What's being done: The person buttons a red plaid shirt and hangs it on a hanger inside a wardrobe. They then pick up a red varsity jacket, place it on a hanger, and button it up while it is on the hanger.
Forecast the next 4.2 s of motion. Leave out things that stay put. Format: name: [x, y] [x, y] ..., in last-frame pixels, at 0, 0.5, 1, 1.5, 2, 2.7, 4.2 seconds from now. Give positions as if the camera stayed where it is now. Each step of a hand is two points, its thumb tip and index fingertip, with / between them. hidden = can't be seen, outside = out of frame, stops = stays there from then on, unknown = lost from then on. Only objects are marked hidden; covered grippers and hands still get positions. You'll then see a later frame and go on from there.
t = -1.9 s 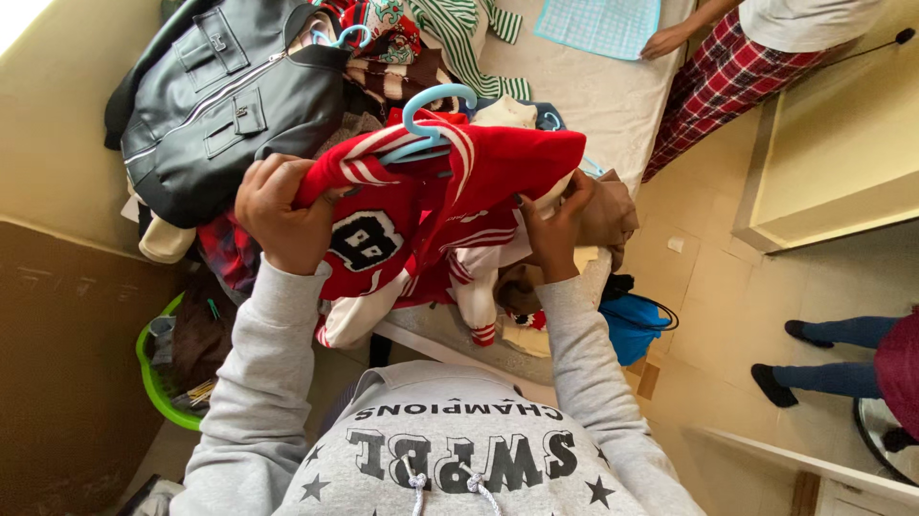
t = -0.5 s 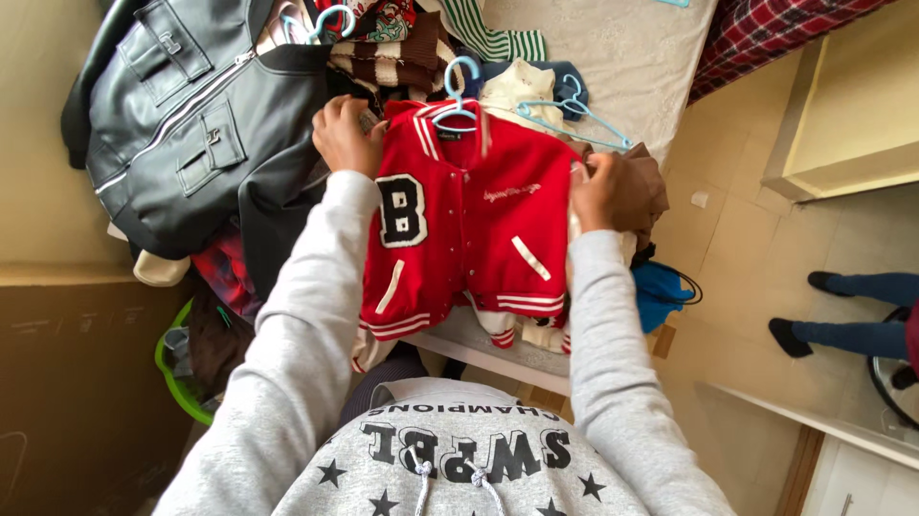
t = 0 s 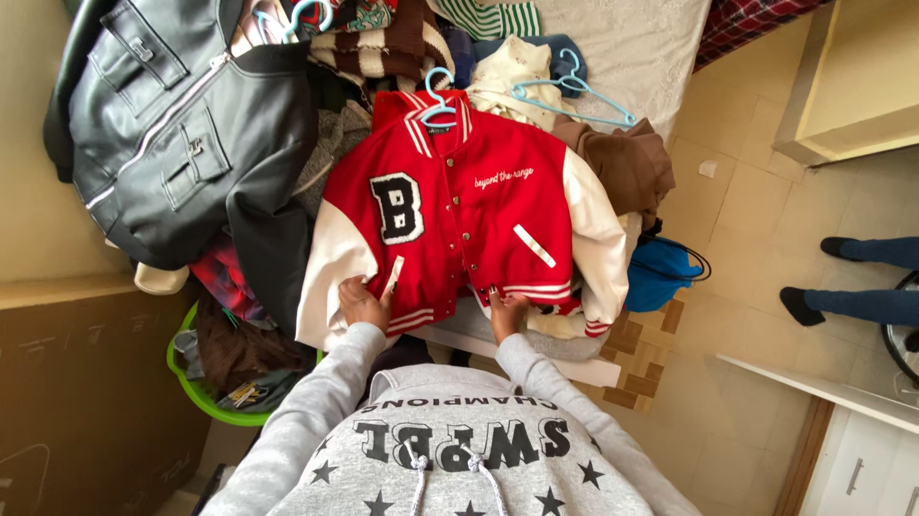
red varsity jacket with cream sleeves: [459, 215] [454, 216] [454, 233] [457, 230] [451, 235] stops
left hand: [391, 287]/[361, 274] [396, 309]/[388, 329] [438, 314]/[433, 313] [458, 328]/[459, 324] [444, 327]/[447, 330] [442, 322]/[452, 327] [459, 330]/[464, 338]
right hand: [490, 284]/[504, 293] [501, 307]/[498, 303] [500, 324]/[492, 320] [495, 325]/[499, 310] [514, 327]/[510, 322] [460, 333]/[457, 326] [480, 352]/[483, 343]

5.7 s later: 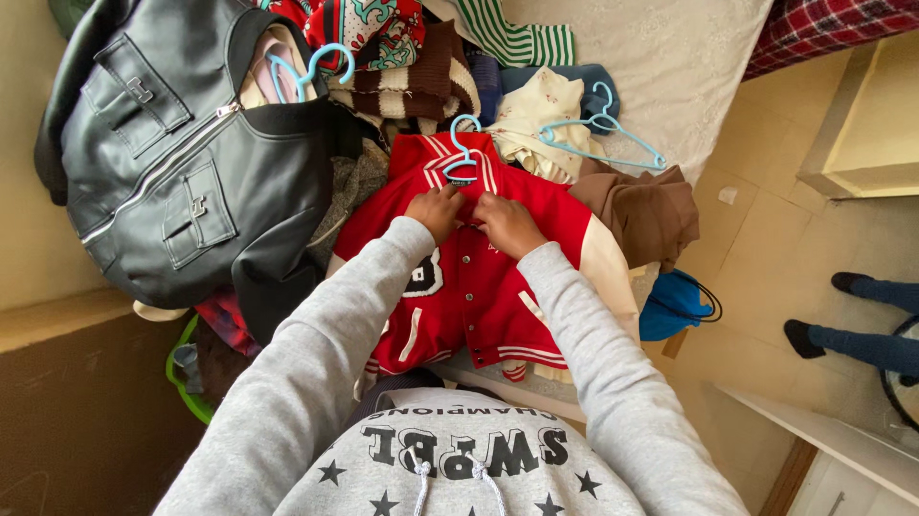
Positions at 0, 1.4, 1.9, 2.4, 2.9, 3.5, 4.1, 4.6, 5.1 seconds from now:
red varsity jacket with cream sleeves: [471, 258] [474, 285] [476, 292] [479, 295] [476, 302] [477, 294] [471, 288] [475, 285] [480, 286]
left hand: [458, 224]/[458, 200] [462, 258]/[472, 250] [463, 266]/[474, 261] [463, 269]/[475, 263] [468, 279]/[475, 272] [463, 270]/[472, 262] [460, 254]/[466, 240] [472, 306]/[443, 286] [472, 283]/[458, 284]
right hand: [480, 229]/[480, 221] [477, 264]/[485, 260] [478, 274]/[486, 268] [484, 281]/[487, 278] [486, 289]/[486, 288] [484, 272]/[482, 266] [460, 278]/[486, 259] [489, 296]/[496, 281] [489, 300]/[492, 290]

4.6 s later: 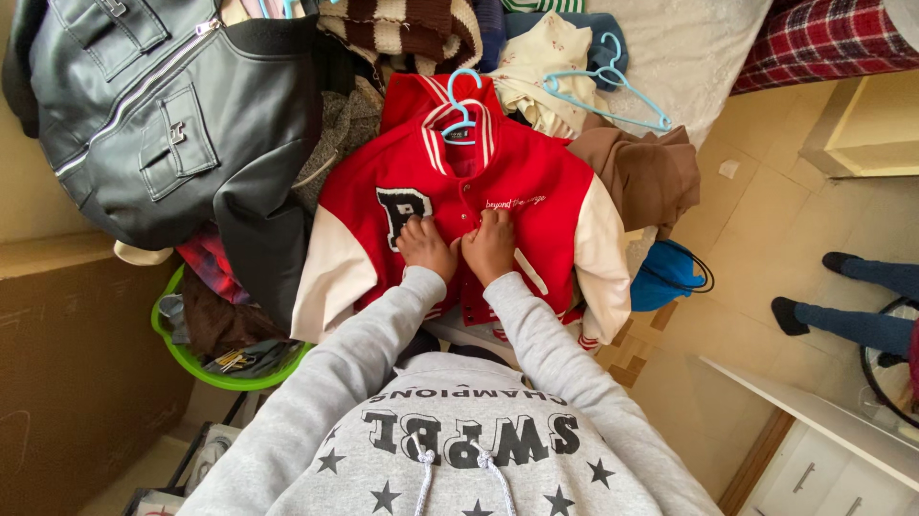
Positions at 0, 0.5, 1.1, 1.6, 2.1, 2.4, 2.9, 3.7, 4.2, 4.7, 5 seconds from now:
red varsity jacket with cream sleeves: [462, 218] [468, 221] [470, 221] [469, 223] [470, 223] [470, 224] [466, 220] [472, 224] [471, 233] [475, 251] [474, 250]
left hand: [459, 239]/[429, 216] [460, 219]/[446, 219] [462, 237]/[454, 233] [460, 241]/[459, 233] [459, 240]/[458, 232] [462, 238]/[459, 233] [470, 225]/[452, 236] [468, 271]/[455, 270] [475, 276]/[460, 281] [482, 302]/[474, 290] [466, 289]/[465, 287]
right hand: [476, 230]/[484, 214] [476, 235]/[479, 225] [472, 237]/[478, 230] [471, 245]/[475, 234] [472, 254]/[470, 233] [472, 257]/[469, 234] [463, 260]/[463, 239] [477, 269]/[492, 255] [479, 283]/[481, 272] [487, 291]/[481, 285] [495, 291]/[494, 294]

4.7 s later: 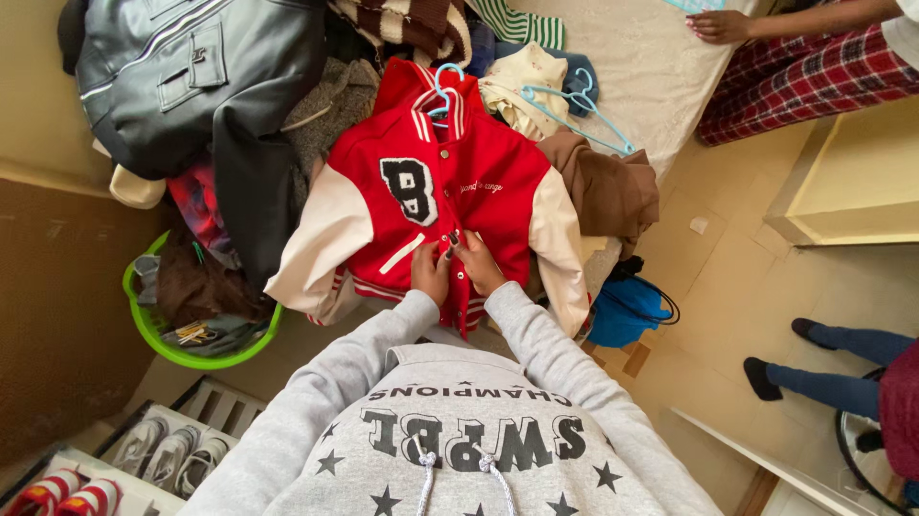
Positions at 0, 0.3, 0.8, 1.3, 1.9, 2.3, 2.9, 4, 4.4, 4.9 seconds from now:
left hand: [447, 253]/[441, 243] [434, 246]/[433, 245] [442, 242]/[441, 241] [434, 243]/[431, 235] [436, 241]/[433, 232] [438, 238]/[436, 232] [435, 235]/[438, 235] [442, 255]/[437, 247] stops
right hand: [452, 242]/[447, 239] [460, 245]/[459, 249] [456, 253]/[450, 247] [440, 244]/[438, 231] [436, 244]/[434, 231] [436, 245]/[432, 235] [437, 249]/[434, 234] [456, 254]/[455, 241] [450, 258]/[446, 248] [444, 260]/[440, 248]

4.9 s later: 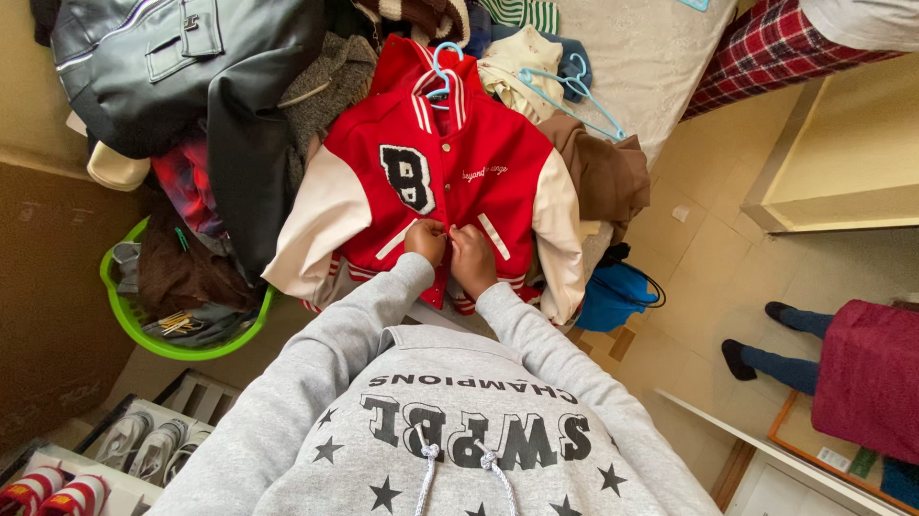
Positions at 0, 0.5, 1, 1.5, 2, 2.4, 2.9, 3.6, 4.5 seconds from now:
left hand: [444, 234]/[441, 227] [446, 228]/[439, 231] [452, 231]/[445, 234] [460, 268]/[438, 265] [443, 269]/[429, 274] [436, 276]/[433, 271] [437, 275]/[437, 269] [434, 274]/[437, 270] [437, 296]/[413, 306]
right hand: [455, 241]/[450, 229] [445, 246]/[444, 232] [440, 259]/[464, 242] [459, 268]/[457, 264] [462, 283]/[458, 279] [464, 286]/[464, 276] [455, 284]/[456, 274] [450, 283]/[449, 274] [467, 296]/[468, 287]

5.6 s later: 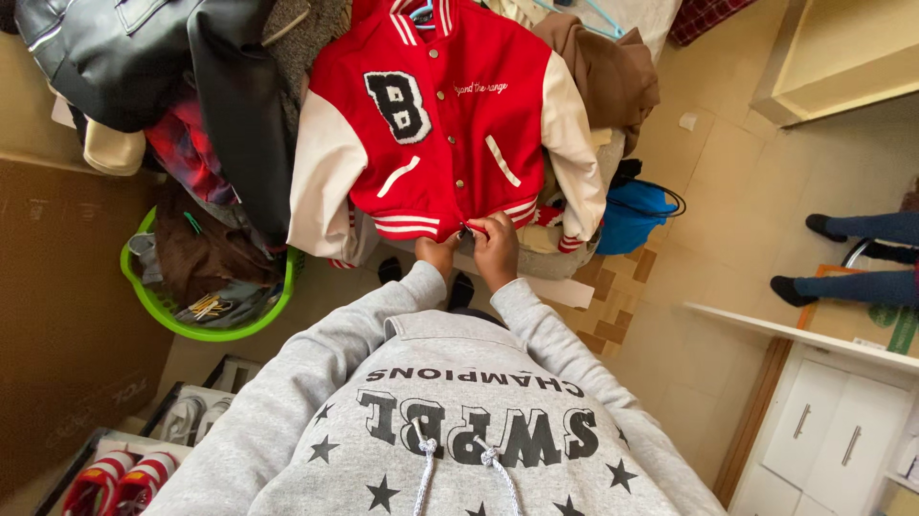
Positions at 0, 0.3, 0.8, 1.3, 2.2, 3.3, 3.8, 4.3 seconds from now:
left hand: [461, 232]/[449, 245] [467, 228]/[456, 241] [465, 225]/[455, 238] [462, 226]/[449, 238] [454, 223]/[458, 230] [462, 219]/[461, 226] [458, 218]/[461, 224] [452, 197]/[441, 198]
right hand: [474, 229]/[474, 222] [480, 232]/[478, 222] [481, 230]/[474, 221] [479, 232]/[470, 223] [482, 235]/[481, 229] [471, 250]/[470, 239] [472, 253]/[468, 236] [489, 224]/[484, 210]

